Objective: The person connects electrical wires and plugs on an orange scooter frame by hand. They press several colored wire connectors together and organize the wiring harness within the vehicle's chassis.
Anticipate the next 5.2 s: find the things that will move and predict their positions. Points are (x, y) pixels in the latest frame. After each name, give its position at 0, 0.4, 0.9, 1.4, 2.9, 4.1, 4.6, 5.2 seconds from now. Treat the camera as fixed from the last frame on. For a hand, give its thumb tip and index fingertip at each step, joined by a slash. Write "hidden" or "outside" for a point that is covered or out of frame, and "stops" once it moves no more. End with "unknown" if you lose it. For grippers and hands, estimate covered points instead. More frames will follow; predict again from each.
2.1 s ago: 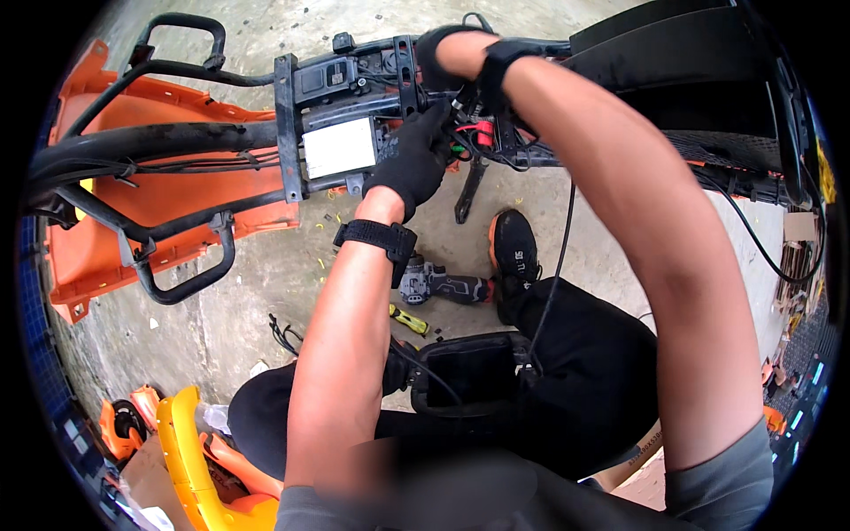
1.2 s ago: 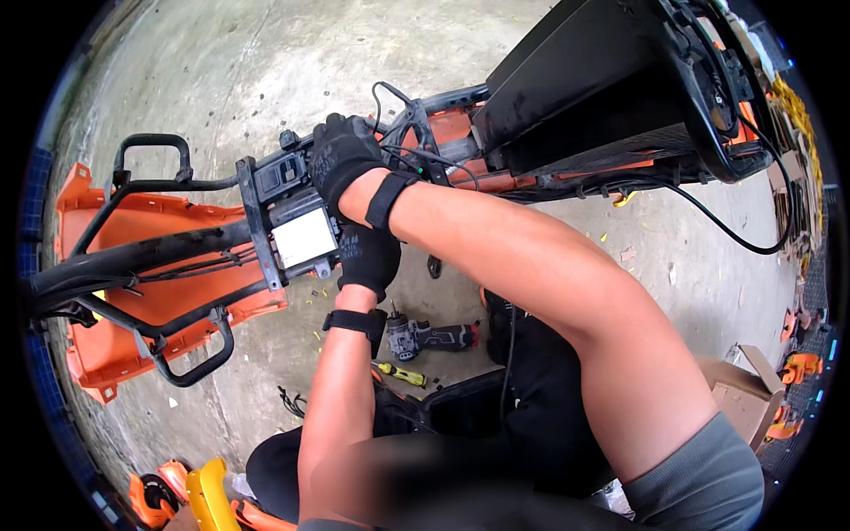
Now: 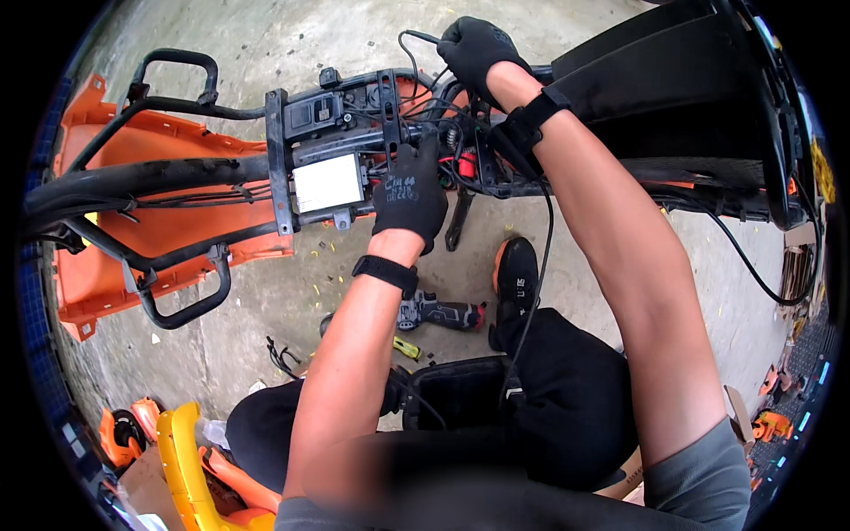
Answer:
black wiring harness with connectors: (449, 117) (454, 120) (453, 123) (450, 130) (435, 147) stops
left hand: (428, 182)/(432, 138) (443, 183)/(427, 135) (438, 168)/(434, 136) (429, 173)/(425, 156) stops
right hand: (446, 51)/(453, 48) (468, 69)/(473, 66) (441, 74)/(445, 77) (465, 65)/(488, 80) (456, 171)/(442, 155) (441, 141)/(444, 144) (441, 146)/(442, 145) (440, 146)/(449, 151)

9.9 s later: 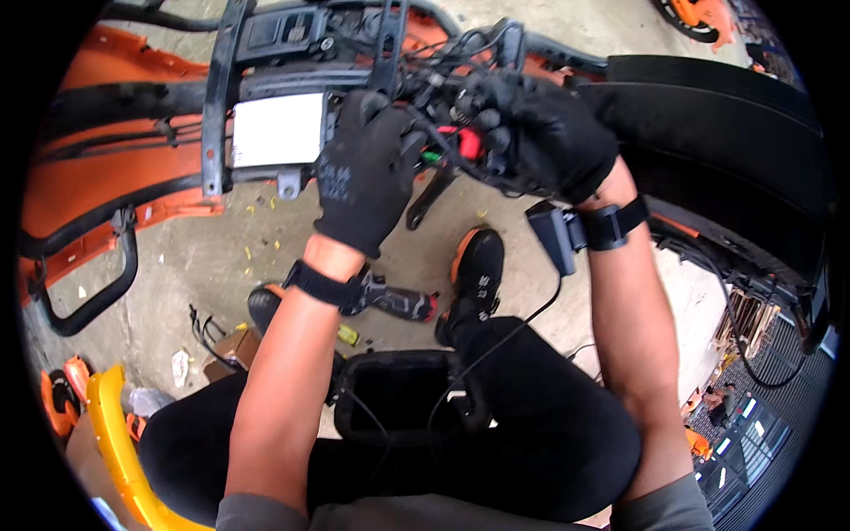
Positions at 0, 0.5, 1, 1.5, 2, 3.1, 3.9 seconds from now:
right hand: (491, 93)/(465, 98) (508, 82)/(464, 84) (514, 87)/(466, 84) (514, 86)/(463, 88) (461, 109)/(446, 100) (457, 110)/(445, 105) (452, 116)/(452, 113)

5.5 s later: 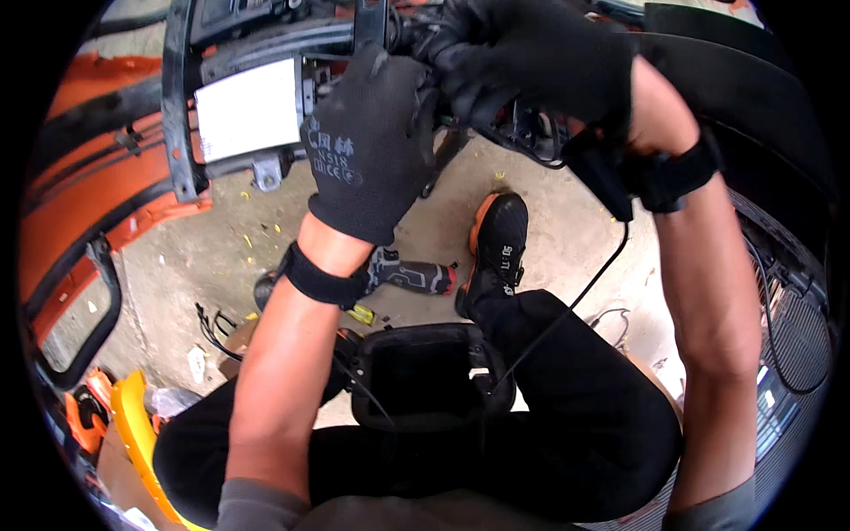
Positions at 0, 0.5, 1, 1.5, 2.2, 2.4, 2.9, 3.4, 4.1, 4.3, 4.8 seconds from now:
black wiring harness with connectors: (433, 64) (431, 78) (434, 64) (426, 53) (395, 31) (395, 32) (375, 46) (379, 48) (376, 45) (383, 43) (383, 50)
left hand: (423, 93)/(424, 84) (396, 108)/(391, 88) (416, 68)/(395, 66) (404, 15)/(385, 27) outside (360, 9)/(379, 1) (336, 49)/(350, 50) (336, 56)/(357, 58) (310, 46)/(342, 47) stops
right hand: (453, 79)/(453, 75) (444, 133)/(439, 129) (400, 168)/(403, 130) (396, 142)/(403, 101) (371, 106)/(390, 63) (378, 99)/(378, 75) (379, 106)/(374, 72) (378, 91)/(379, 59) (364, 108)/(363, 61) (362, 95)/(376, 49) (366, 100)/(384, 56)

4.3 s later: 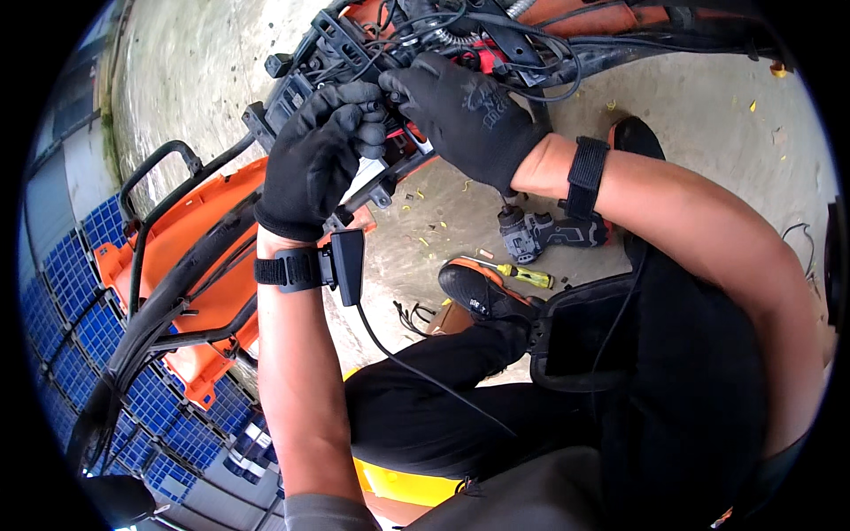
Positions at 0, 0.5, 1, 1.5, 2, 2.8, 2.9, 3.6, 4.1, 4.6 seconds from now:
left hand: (345, 113)/(369, 95) (347, 112)/(367, 91) (364, 115)/(376, 97) (368, 109)/(378, 91) (370, 108)/(381, 98) (371, 109)/(384, 99) (372, 109)/(384, 99) (368, 110)/(372, 98) (369, 109)/(380, 99) (372, 117)/(391, 92)
right hand: (412, 111)/(393, 76) (414, 113)/(403, 76) (415, 114)/(401, 77) (412, 113)/(397, 81) (414, 114)/(395, 85) (417, 113)/(401, 86) (417, 114)/(402, 87) (416, 113)/(402, 86) (416, 110)/(406, 89) (428, 111)/(417, 105)

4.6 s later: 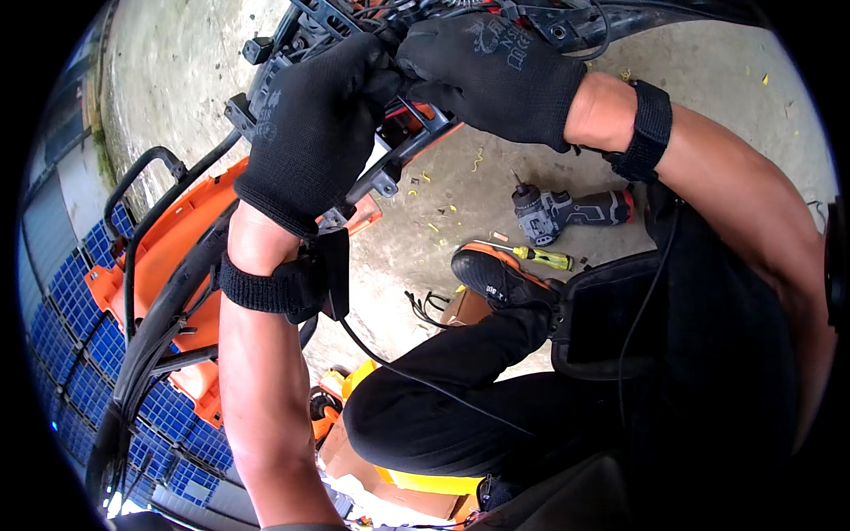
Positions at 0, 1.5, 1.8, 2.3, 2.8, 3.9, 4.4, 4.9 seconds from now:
black wiring harness with connectors: (398, 42) (424, 36) (441, 30) (407, 43) (411, 25) hidden hidden (467, 29)
left hand: (371, 92)/(391, 62) (455, 86)/(434, 60) (455, 71)/(430, 51) (374, 111)/(361, 98) (449, 66)/(427, 40) (428, 44)/(426, 33) (425, 25)/(427, 22) (433, 39)/(423, 25)
right hand: (437, 81)/(423, 76) (453, 70)/(450, 54) (461, 18)/(422, 1) (475, 40)/(448, 37) (458, 38)/(434, 30) (444, 17)/(434, 8) (436, 3)/outside (428, 10)/(434, 7)

